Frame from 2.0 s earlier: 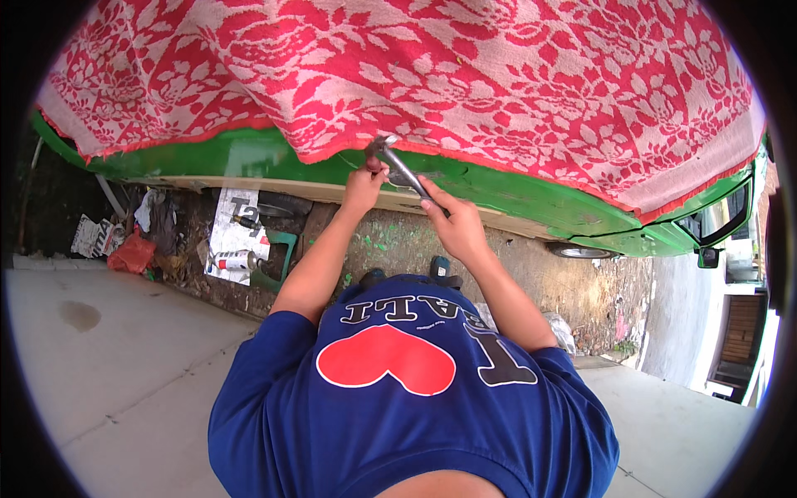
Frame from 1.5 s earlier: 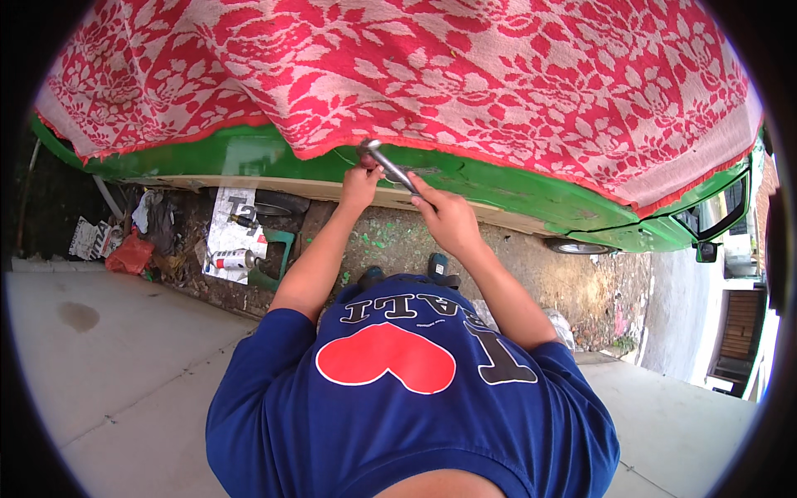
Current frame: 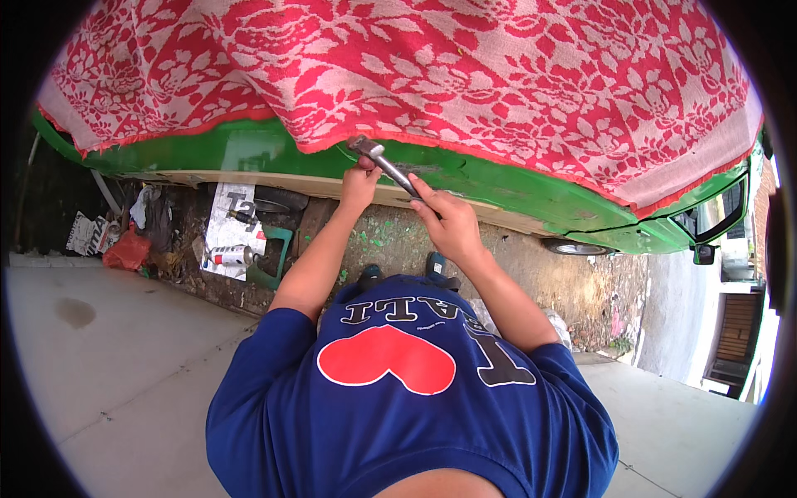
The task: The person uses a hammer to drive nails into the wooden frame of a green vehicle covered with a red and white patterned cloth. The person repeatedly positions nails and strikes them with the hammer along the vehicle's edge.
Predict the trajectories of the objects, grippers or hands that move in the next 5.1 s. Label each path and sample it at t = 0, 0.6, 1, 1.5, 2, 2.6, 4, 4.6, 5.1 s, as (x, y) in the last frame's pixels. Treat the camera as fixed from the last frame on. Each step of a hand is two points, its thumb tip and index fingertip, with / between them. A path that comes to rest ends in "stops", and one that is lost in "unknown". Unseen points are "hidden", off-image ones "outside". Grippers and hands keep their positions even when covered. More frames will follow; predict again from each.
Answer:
metal hammer: (394, 172) (410, 177) (449, 181) (417, 180) (425, 178) (428, 180) (419, 173) (432, 160) (439, 163)
chisel with reddish-brown handle: (366, 164) (372, 165) (375, 171) (372, 166) (370, 168) (383, 165) (373, 166) (356, 166) (350, 173)
right hand: (416, 207)/(412, 177) (424, 207)/(430, 180) (441, 224)/(449, 213) (439, 208)/(442, 192) (442, 208)/(443, 199) (442, 210)/(438, 203) (436, 200)/(437, 191) (449, 193)/(448, 188) (454, 194)/(452, 193)

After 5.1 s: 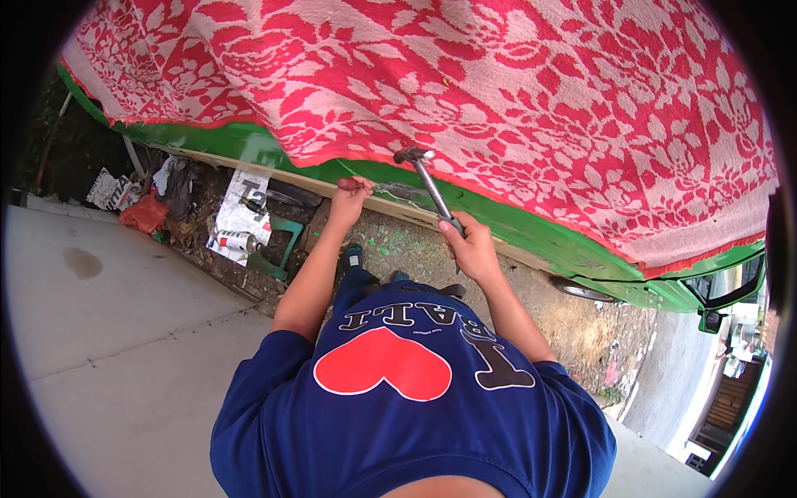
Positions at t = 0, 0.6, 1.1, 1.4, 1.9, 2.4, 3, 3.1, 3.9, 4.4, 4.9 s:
metal hammer: (432, 190) (427, 191) (424, 192) (410, 196) (413, 189) (436, 187) (430, 192) (428, 191) (384, 184) (399, 188) (424, 186)
chisel with reddish-brown handle: (350, 184) (354, 183) (372, 181) (378, 178) (372, 178) (359, 180) (358, 181) (358, 181) (367, 180) (367, 182) (358, 174)
left hand: (366, 189)/(366, 186) (369, 191)/(370, 190) (379, 188)/(379, 189) (387, 183)/(386, 184) (382, 186)/(381, 185) (374, 186)/(374, 184) (374, 189)/(374, 185) (375, 188)/(375, 184) (381, 185)/(375, 180) (382, 186)/(377, 184) (379, 181)/(370, 177)
right hand: (441, 225)/(441, 222) (437, 224)/(439, 222) (435, 226)/(438, 219) (425, 228)/(431, 212) (426, 221)/(430, 207) (441, 220)/(441, 209) (439, 225)/(437, 215) (437, 225)/(436, 214) (406, 218)/(399, 188) (420, 219)/(416, 190) (435, 223)/(435, 193)

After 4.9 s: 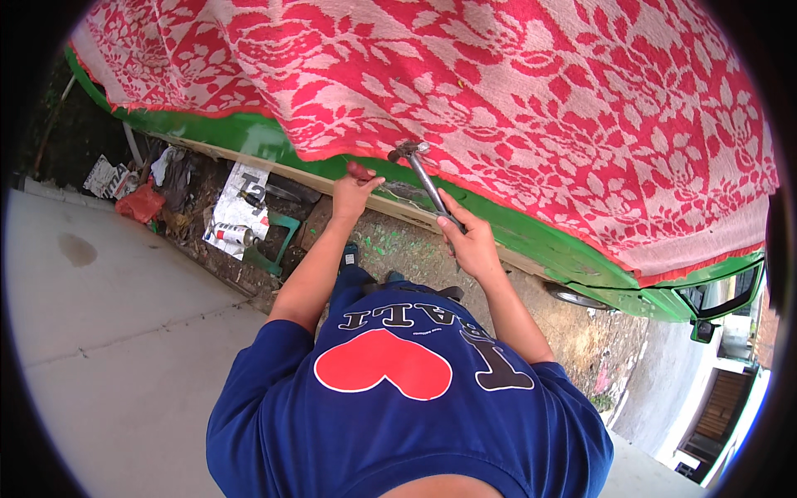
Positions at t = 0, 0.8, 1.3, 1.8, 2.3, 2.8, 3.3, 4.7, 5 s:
metal hammer: (428, 186) (422, 183) (410, 182) (440, 180) (437, 189) (440, 191) (440, 188) (417, 177) (413, 182)
chisel with reddish-brown handle: (360, 172) (374, 177) (377, 173) (352, 179) (358, 178) (362, 181) (366, 181) (377, 172) (377, 173)
right hand: (437, 223)/(439, 194) (435, 221)/(435, 189) (426, 220)/(425, 188) (446, 217)/(448, 186) (444, 225)/(446, 194) (448, 225)/(449, 195) (448, 225)/(450, 194) (428, 217)/(426, 187) (425, 221)/(422, 191)

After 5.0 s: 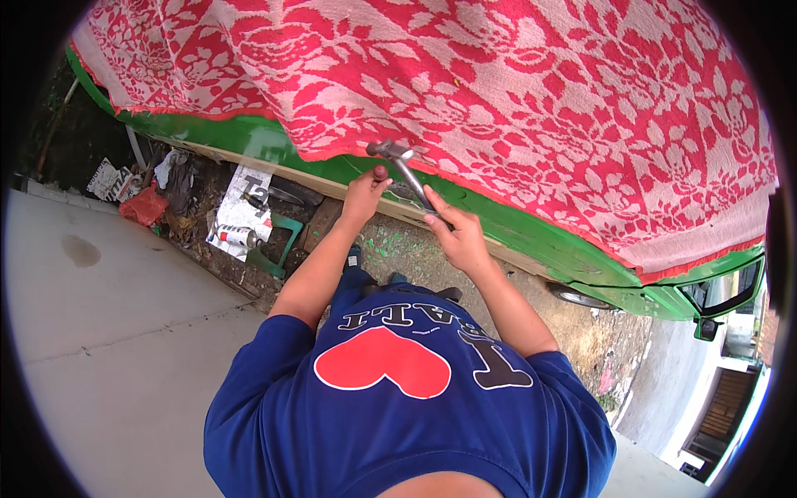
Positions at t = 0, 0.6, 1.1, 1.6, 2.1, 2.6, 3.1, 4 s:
metal hammer: (413, 182) (449, 182) (445, 181) (391, 186) (417, 179) (424, 183) (421, 183) (437, 187)
chisel with reddish-brown handle: (379, 174) (354, 188) (360, 181) (364, 176) (359, 184) (365, 181) (369, 179) (372, 176)
left hand: (389, 181)/(382, 178) (372, 189)/(370, 186) (375, 183)/(373, 182) (377, 184)/(374, 182) (373, 186)/(372, 185) (378, 185)/(376, 183) (382, 185)/(378, 183) (385, 182)/(380, 180)
right hand: (426, 221)/(423, 190) (452, 220)/(457, 188) (450, 219)/(453, 188) (416, 217)/(407, 190) (431, 215)/(428, 183) (437, 221)/(437, 189) (433, 221)/(432, 187) (445, 225)/(448, 196)

